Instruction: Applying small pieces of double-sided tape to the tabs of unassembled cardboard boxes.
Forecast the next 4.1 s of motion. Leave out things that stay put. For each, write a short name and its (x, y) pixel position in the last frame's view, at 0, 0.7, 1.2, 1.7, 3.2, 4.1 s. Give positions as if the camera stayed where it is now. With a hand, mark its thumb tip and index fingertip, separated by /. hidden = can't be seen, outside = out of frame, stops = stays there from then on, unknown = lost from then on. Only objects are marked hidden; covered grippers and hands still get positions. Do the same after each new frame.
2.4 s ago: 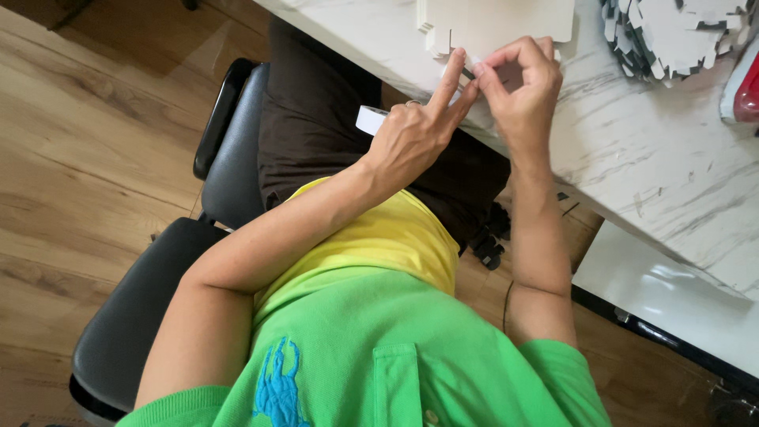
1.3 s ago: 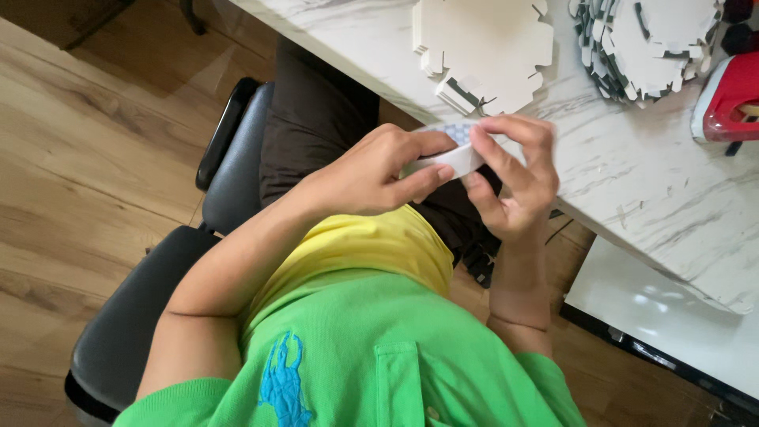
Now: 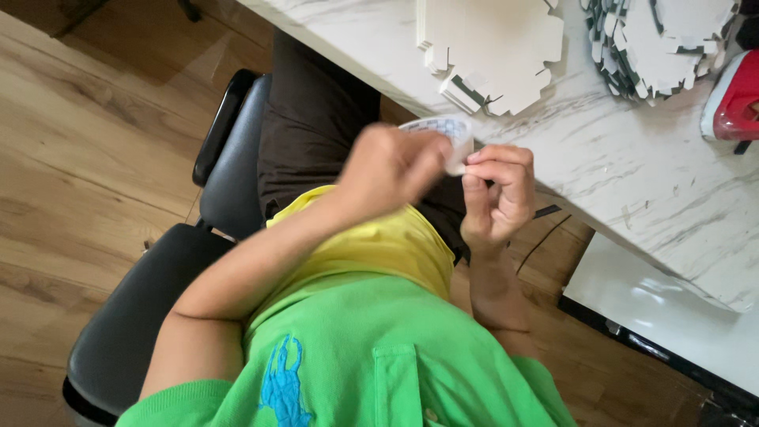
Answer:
white double-sided tape roll: (439, 141) (386, 124) (399, 139) (410, 151) (407, 132) (410, 140)
left hand: (442, 148)/(442, 158) (392, 107)/(369, 123) (415, 120)/(419, 81) (421, 118)/(423, 72) (412, 98)/(424, 53) (420, 101)/(422, 35)
right hand: (475, 168)/(474, 167) (451, 110)/(494, 54) (508, 95)/(528, 67) (469, 114)/(502, 70) (443, 68)/(477, 11) (446, 66)/(480, 9)

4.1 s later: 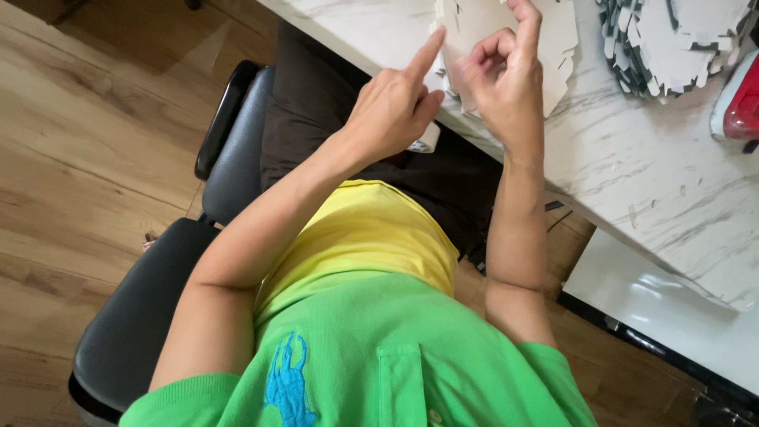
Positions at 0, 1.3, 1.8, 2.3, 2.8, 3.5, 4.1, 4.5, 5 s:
white double-sided tape roll: (423, 138) (358, 102) (368, 83) (363, 80) (363, 84) (462, 173) (458, 149) (476, 170) (429, 128)
left hand: (435, 97)/(440, 29) (439, 96)/(452, 44) (457, 61)/(454, 52) (469, 79)/(452, 49) (469, 88)/(454, 43) (456, 156)/(458, 163) (478, 176)/(464, 183) (465, 168)/(461, 180) (433, 123)/(445, 92)
right hand: (463, 62)/(502, 4) (469, 63)/outside (487, 51)/(496, 42) (471, 57)/(470, 53) (469, 40)/(505, 23) (455, 193)/(469, 144) (476, 188)/(484, 167) (476, 199)/(477, 201) (543, 119)/(563, 91)

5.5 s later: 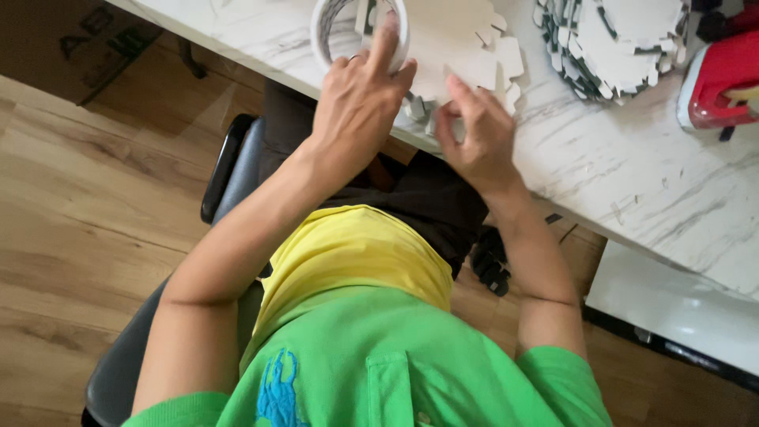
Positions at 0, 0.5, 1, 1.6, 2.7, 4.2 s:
white double-sided tape roll: (359, 33) (357, 24) (369, 27) (369, 27) (372, 75) (369, 64)
flat white cardboard box blank: (448, 47) (444, 62) (438, 50) (439, 57) (444, 77) (437, 61)
left hand: (391, 81)/(397, 70) (384, 70)/(382, 72) (371, 68)/(396, 66) (383, 70)/(404, 70) (410, 108)/(407, 77) (397, 105)/(404, 76)
right hand: (439, 104)/(453, 81) (446, 111)/(455, 44) (426, 114)/(449, 48) (430, 125)/(461, 52) (423, 88)/(457, 63) (409, 82)/(438, 42)

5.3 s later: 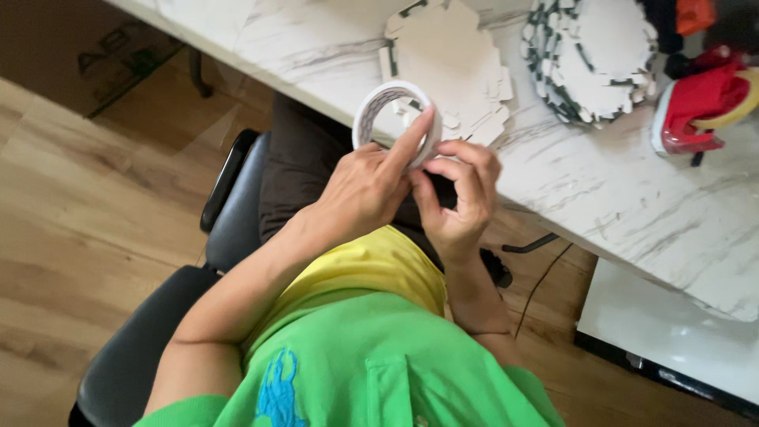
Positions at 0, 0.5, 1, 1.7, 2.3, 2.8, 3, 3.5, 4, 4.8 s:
white double-sided tape roll: (395, 123) (395, 143) (393, 139) (368, 118) (338, 72) (338, 47) (348, 58) (392, 73) (377, 69) (363, 67)
flat white cardboard box blank: (444, 65) (444, 65) (444, 65) (448, 65) (429, 50) (427, 55) (439, 64) (439, 82) (436, 81) (431, 87)
left hand: (409, 173)/(423, 116) (413, 177)/(412, 172) (389, 158)/(396, 155) (367, 112)/(375, 102) (340, 111)/(370, 101) (370, 83)/(381, 67) (381, 91)/(391, 75) (409, 96)/(403, 86) (425, 101)/(400, 83) (424, 105)/(413, 76)
right hand: (415, 168)/(428, 169) (418, 170)/(430, 162) (446, 190)/(454, 189) (447, 128)/(450, 87) (388, 100)/(413, 54) (386, 101)/(396, 71) (411, 88)/(422, 57) (419, 88)/(434, 74) (443, 80)/(443, 72) (417, 85)/(421, 79)

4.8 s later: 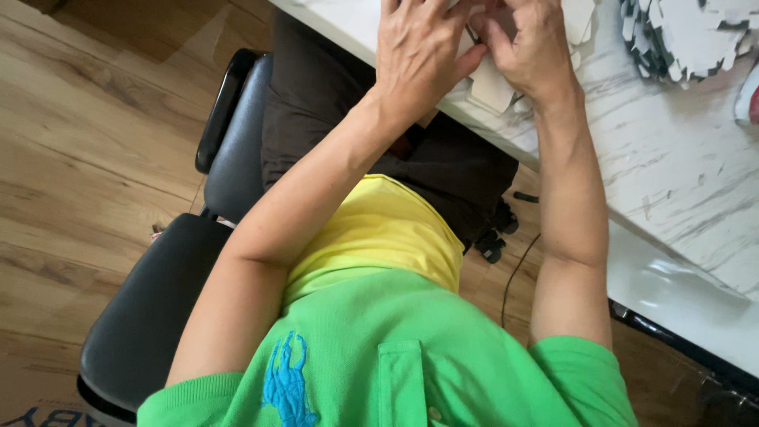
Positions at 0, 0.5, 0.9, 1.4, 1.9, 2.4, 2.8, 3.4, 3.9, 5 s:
white double-sided tape roll: outside outside (450, 35) (482, 91) (472, 114) (429, 145) (431, 147) (433, 149) (428, 150) (358, 106)
flat white cardboard box blank: (498, 21) (506, 18) (549, 10) (549, 10) (549, 10) (549, 10) (534, 5) outside (564, 40) (509, 29)
left hand: (482, 45)/(477, 2) (437, 34)/outside (474, 93)/outside (486, 115)/(507, 20) (457, 131)/(492, 60) (457, 111)/(459, 96) (471, 114)/(477, 59) (466, 111)/(473, 58) (452, 116)/(464, 56) (460, 111)/(470, 44)
right hand: (478, 15)/(486, 6) outside (482, 89)/(506, 36) (519, 131)/(571, 114) (484, 146)/(484, 146) (570, 88)/(615, 45) (527, 69)/(545, 33) (525, 44)/(534, 17) (483, 119)/(532, 69) (498, 77)/(544, 15)

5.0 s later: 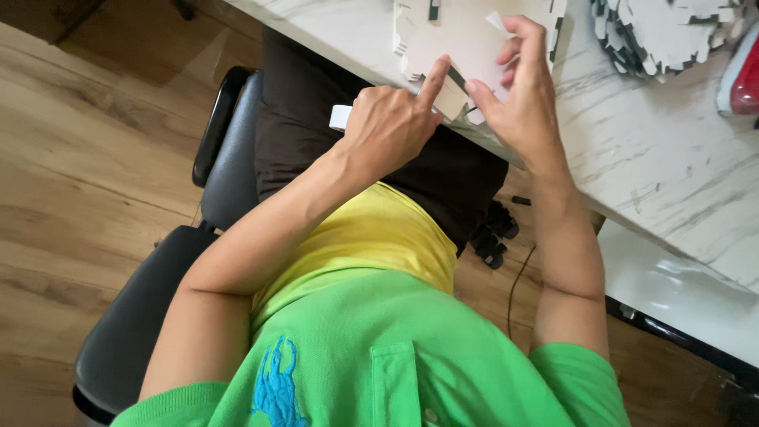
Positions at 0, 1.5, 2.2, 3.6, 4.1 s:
white double-sided tape roll: (342, 117) (413, 146) (458, 191) hidden (370, 130)
flat white cardboard box blank: (480, 36) (480, 36) (480, 36) (510, 40) (506, 46)
left hand: (440, 118)/(443, 56) (416, 127)/(438, 63) (463, 213)/(447, 227) (446, 141)/(459, 109) (453, 131)/(475, 83)
right hand: (470, 84)/(506, 24) (477, 35)/(488, 23) (456, 217)/(468, 171) (524, 95)/(534, 76) (494, 80)/(511, 35)

